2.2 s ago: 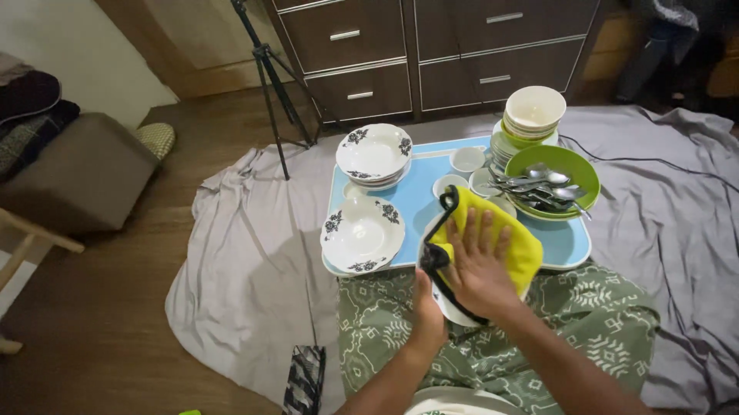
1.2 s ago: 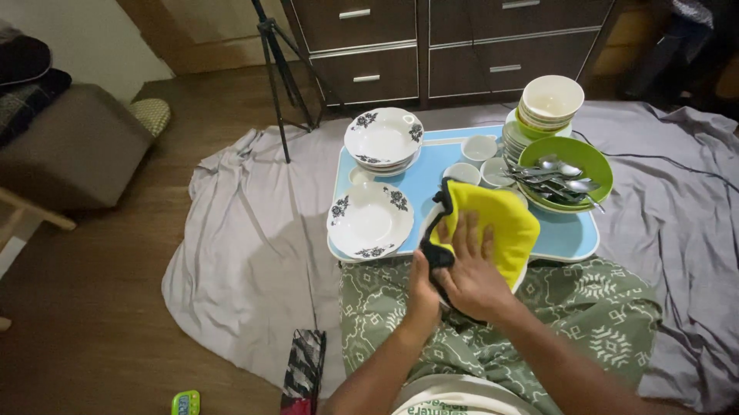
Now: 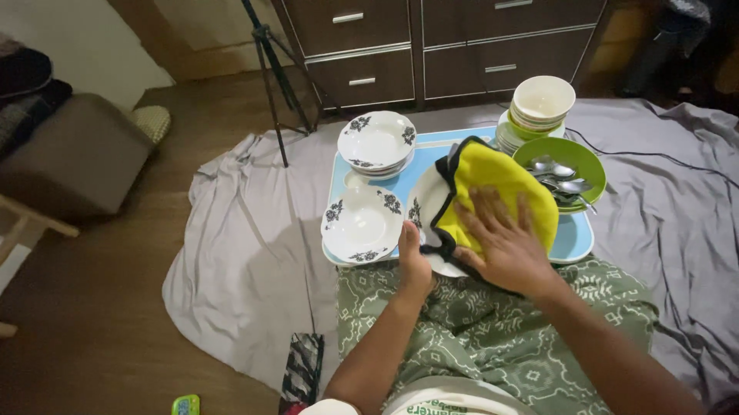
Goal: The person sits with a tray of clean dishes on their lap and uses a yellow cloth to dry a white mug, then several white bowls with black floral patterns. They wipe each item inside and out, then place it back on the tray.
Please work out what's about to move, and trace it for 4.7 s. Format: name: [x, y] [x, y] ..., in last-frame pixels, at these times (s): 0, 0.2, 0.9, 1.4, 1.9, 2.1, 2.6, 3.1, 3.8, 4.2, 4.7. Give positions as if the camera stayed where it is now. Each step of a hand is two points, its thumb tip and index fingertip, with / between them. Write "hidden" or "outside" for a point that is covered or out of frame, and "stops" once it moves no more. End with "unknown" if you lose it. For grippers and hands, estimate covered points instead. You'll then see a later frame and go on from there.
yellow cloth with black trim: [494, 210] [483, 205] [469, 201] [469, 210] [504, 194] [491, 186] [471, 201] [469, 200] [485, 196] [478, 218] [470, 206]
white bowl with black floral pattern: [466, 219] [462, 222] [450, 216] [474, 223] [470, 212] [471, 213] [450, 205] [469, 227] [483, 236] [476, 230] [449, 210]
left hand: [409, 232]/[406, 217] [407, 234]/[415, 212] [404, 243]/[397, 216] [410, 225]/[436, 210] [409, 215]/[426, 200] [412, 221]/[434, 206] [385, 219]/[412, 199] [399, 212]/[434, 208] [419, 234]/[444, 228] [412, 228]/[442, 215] [387, 229]/[394, 211]
right hand: [455, 252]/[452, 203] [440, 236]/[442, 179] [428, 244]/[433, 205] [427, 244]/[424, 201] [463, 235]/[470, 185] [439, 221]/[455, 166] [440, 256]/[433, 221] [426, 239]/[422, 183] [441, 232]/[447, 179] [431, 264]/[430, 227] [445, 256]/[437, 222]

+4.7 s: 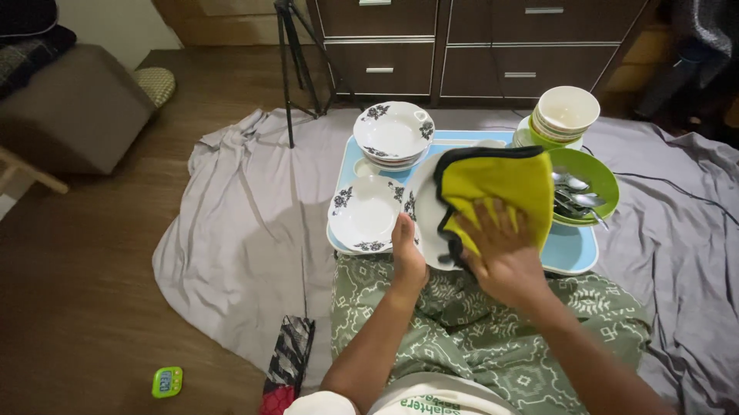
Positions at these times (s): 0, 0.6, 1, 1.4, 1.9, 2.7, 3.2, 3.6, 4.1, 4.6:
yellow cloth with black trim: [494, 204] [479, 206] [469, 217] [498, 216] [456, 214] [517, 256] [559, 209] [502, 215] [471, 225] [460, 217]
white bowl with black floral pattern: [471, 206] [472, 228] [473, 226] [478, 231] [458, 221] [467, 223] [483, 238] [476, 237] [464, 245] [453, 232]
left hand: [407, 218]/[412, 201] [419, 225]/[413, 246] [425, 226]/[437, 212] [437, 225]/[440, 194] [405, 221]/[407, 194] [426, 224]/[422, 197] [432, 222]/[436, 222] [436, 240]/[439, 265] [419, 231]/[431, 259] [414, 226]/[426, 227]
right hand: [461, 252]/[458, 217] [441, 228]/[447, 171] [433, 269]/[425, 227] [449, 244]/[460, 198] [427, 271]/[419, 233] [509, 266]/[526, 251] [565, 203]/[546, 226] [502, 227]/[513, 183] [470, 263]/[449, 229] [449, 273]/[441, 230]

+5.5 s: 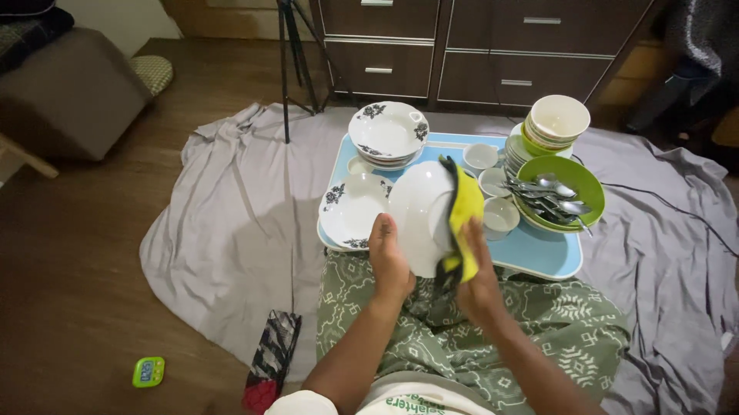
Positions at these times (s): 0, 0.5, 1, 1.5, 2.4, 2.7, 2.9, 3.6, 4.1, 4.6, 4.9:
yellow cloth with black trim: [462, 221] [462, 199] [445, 215] [458, 215] [453, 226] [448, 234] [453, 235] [469, 234] [458, 236] [453, 242] [446, 238]
white bowl with black floral pattern: [430, 219] [445, 233] [440, 231] [428, 228] [443, 238] [437, 239] [431, 238] [449, 251] [436, 234] [431, 228] [437, 231]
left hand: [385, 212]/[402, 226] [399, 225]/[413, 230] [398, 217]/[415, 222] [380, 216]/[402, 208] [415, 226]/[428, 230] [399, 213]/[401, 212] [383, 219]/[401, 212] [410, 226]/[430, 229] [399, 227]/[412, 236] [392, 228]/[394, 223] [395, 223]/[413, 228]
right hand: [466, 257]/[461, 219] [462, 206]/[457, 197] [430, 267]/[410, 240] [453, 276]/[461, 241] [428, 284]/[412, 252] [429, 304]/[416, 278] [448, 308]/[435, 277] [436, 287]/[437, 242] [457, 248]/[481, 207] [415, 278]/[433, 245] [417, 268]/[415, 233]

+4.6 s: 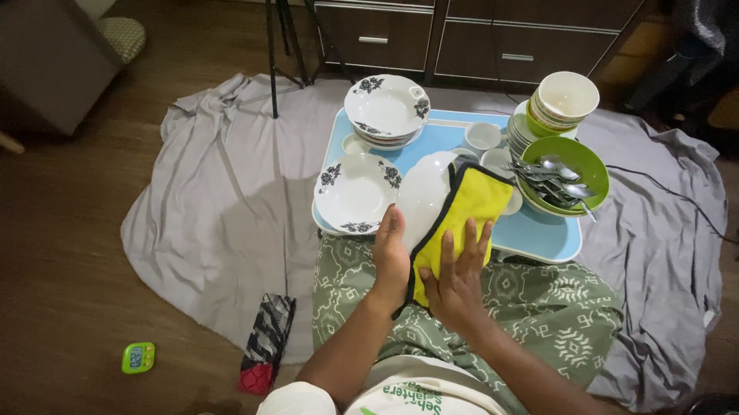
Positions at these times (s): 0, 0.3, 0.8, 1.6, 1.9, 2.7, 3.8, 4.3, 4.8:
yellow cloth with black trim: [463, 228] [454, 224] [468, 235] [503, 203] [473, 225] [487, 212] [457, 228] [445, 235] [452, 239]
white bowl with black floral pattern: [436, 212] [445, 217] [459, 242] [460, 224] [461, 236] [442, 215] [433, 220] [421, 216] [427, 217]
left hand: [396, 212]/[396, 207] [401, 208]/[420, 213] [429, 217]/[442, 217] [412, 210]/[434, 210] [421, 219]/[443, 224] [377, 209]/[407, 199] [381, 207]/[413, 212] [368, 206]/[397, 213] [373, 203]/[404, 210]
right hand: [421, 265]/[442, 232] [423, 254]/[422, 218] [449, 211]/[448, 178] [506, 203]/[503, 172] [442, 232]/[432, 201] [502, 239]/[505, 197] [470, 199]/[468, 168] [452, 220]/[472, 183] [456, 218]/[478, 182]

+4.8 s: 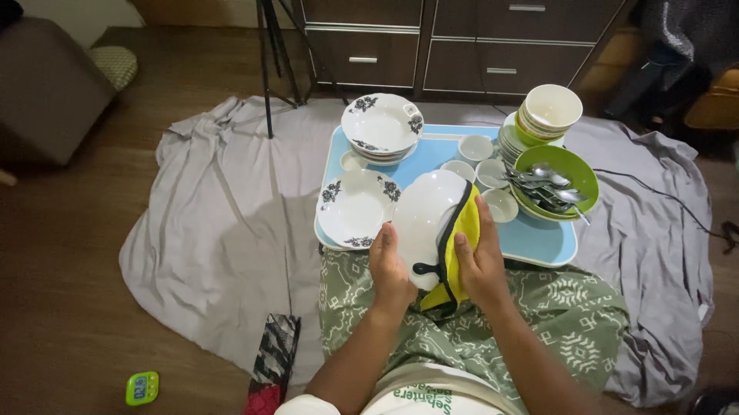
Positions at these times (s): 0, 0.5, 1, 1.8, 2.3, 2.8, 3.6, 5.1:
yellow cloth with black trim: [458, 249] [449, 244] [454, 237] [455, 227] [456, 224] [452, 212] [454, 212] [461, 222]
white bowl with black floral pattern: [434, 229] [424, 226] [432, 218] [433, 211] [433, 203] [444, 209] [437, 205] [443, 196]
left hand: [383, 219]/[413, 225] [373, 222]/[399, 222] [386, 208]/[408, 209] [389, 207]/[409, 202] [388, 196]/[404, 189] [401, 199]/[420, 211] [401, 202]/[414, 209] [394, 194]/[417, 193]
right hand: [461, 229]/[479, 194] [451, 227]/[468, 191] [454, 220]/[470, 186] [455, 211]/[466, 180] [461, 216]/[472, 185] [425, 222]/[417, 191] [422, 228]/[423, 193] [445, 233]/[483, 185]

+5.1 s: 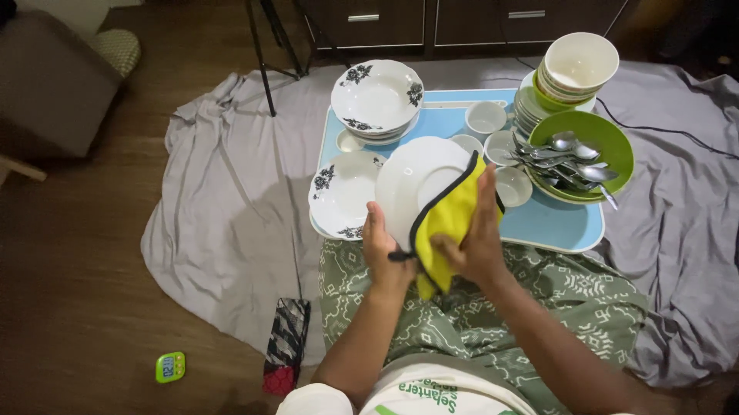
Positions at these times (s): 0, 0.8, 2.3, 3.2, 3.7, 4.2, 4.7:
yellow cloth with black trim: [450, 224] [439, 221] [435, 211] [464, 195] [470, 234] [478, 227] [516, 167]
white bowl with black floral pattern: [426, 196] [431, 211] [428, 200] [380, 171] [433, 190] [427, 204] [422, 197]
left hand: [367, 198]/[396, 193] [394, 208]/[414, 201] [373, 193]/[393, 184] [375, 202]/[376, 197] [428, 246]/[439, 238] [383, 217]/[388, 201] [385, 207]/[389, 212]
right hand: [432, 236]/[476, 178] [398, 222]/[392, 191] [421, 266]/[404, 222] [503, 167]/[472, 171] [490, 180]/[465, 190] [478, 193]/[474, 194] [501, 193]/[514, 173]

